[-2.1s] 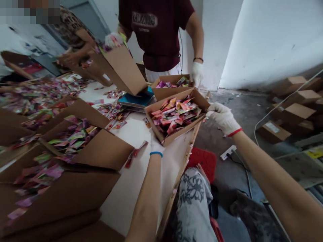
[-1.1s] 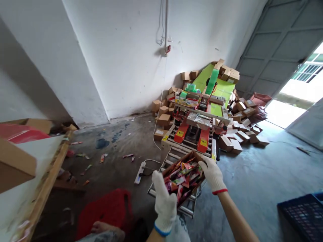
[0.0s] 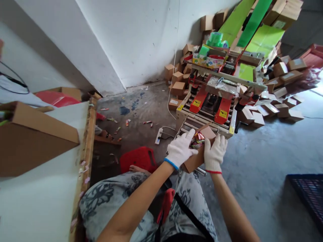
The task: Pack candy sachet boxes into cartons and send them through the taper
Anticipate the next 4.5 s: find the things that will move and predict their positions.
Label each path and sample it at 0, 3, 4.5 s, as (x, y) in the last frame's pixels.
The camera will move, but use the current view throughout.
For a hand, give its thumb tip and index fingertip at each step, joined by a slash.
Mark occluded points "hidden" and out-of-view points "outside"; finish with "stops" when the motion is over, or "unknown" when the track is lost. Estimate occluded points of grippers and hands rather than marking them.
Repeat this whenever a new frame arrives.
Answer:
cardboard box of candy sachets: (33, 138) (197, 152) (197, 158)
left hand: (197, 152)/(192, 129) (179, 158)/(180, 152) (199, 160)/(198, 149)
right hand: (209, 137)/(219, 131) (216, 140)/(222, 126) (210, 150)/(219, 142)

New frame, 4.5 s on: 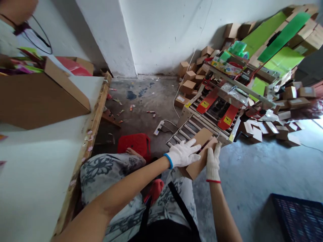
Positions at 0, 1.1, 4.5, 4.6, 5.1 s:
cardboard box of candy sachets: (38, 94) (38, 94) hidden hidden (203, 141)
left hand: (200, 155)/(199, 146) (157, 148)/(161, 143) unknown

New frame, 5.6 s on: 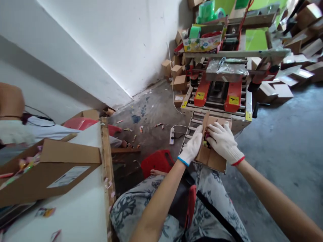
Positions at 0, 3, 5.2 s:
cardboard box of candy sachets: (48, 168) (212, 151) (214, 152)
left hand: (202, 135)/(204, 126) (190, 159)/(180, 149) (181, 146)/(179, 136)
right hand: (210, 137)/(207, 134) (235, 137)/(237, 124) (206, 141)/(210, 139)

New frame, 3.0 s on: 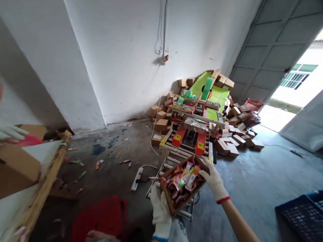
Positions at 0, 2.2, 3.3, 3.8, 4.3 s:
cardboard box of candy sachets: (184, 183) (186, 185) hidden hidden (176, 168)
left hand: (164, 191)/(157, 179) (160, 172)/(160, 163) (149, 218)/(146, 217) unknown
right hand: (202, 169)/(203, 160) (180, 174)/(184, 174) unknown

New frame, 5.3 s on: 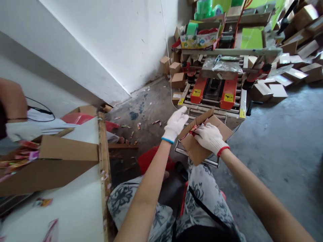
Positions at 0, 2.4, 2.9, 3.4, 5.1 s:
cardboard box of candy sachets: (48, 161) outside (125, 153) (201, 139) (222, 149)
right hand: (196, 134)/(197, 135) (57, 167)/(58, 165) (155, 128)/(156, 110) (218, 126)/(220, 119) (208, 123)/(205, 123)

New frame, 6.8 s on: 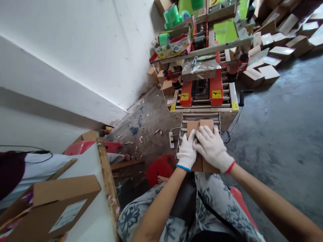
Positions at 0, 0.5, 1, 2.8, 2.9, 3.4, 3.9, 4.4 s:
cardboard box of candy sachets: (203, 146) (199, 104) hidden hidden hidden hidden hidden hidden
cardboard box of candy sachets: (53, 210) (53, 210) (53, 210) (197, 145) (198, 142) (196, 144) (196, 144) (200, 147)
left hand: (195, 142)/(193, 132) (183, 163)/(182, 159) (83, 239)/(86, 234) (191, 162)/(176, 154) (200, 160)/(189, 147) (212, 147)/(207, 134) (200, 145)/(200, 133) (186, 136)/(186, 127)
right hand: (197, 148)/(197, 134) (191, 123)/(193, 112) (100, 191)/(95, 181) (212, 126)/(214, 116) (212, 127)/(214, 116) (206, 135)/(211, 134) (202, 124)/(204, 125) (201, 138)/(201, 127)

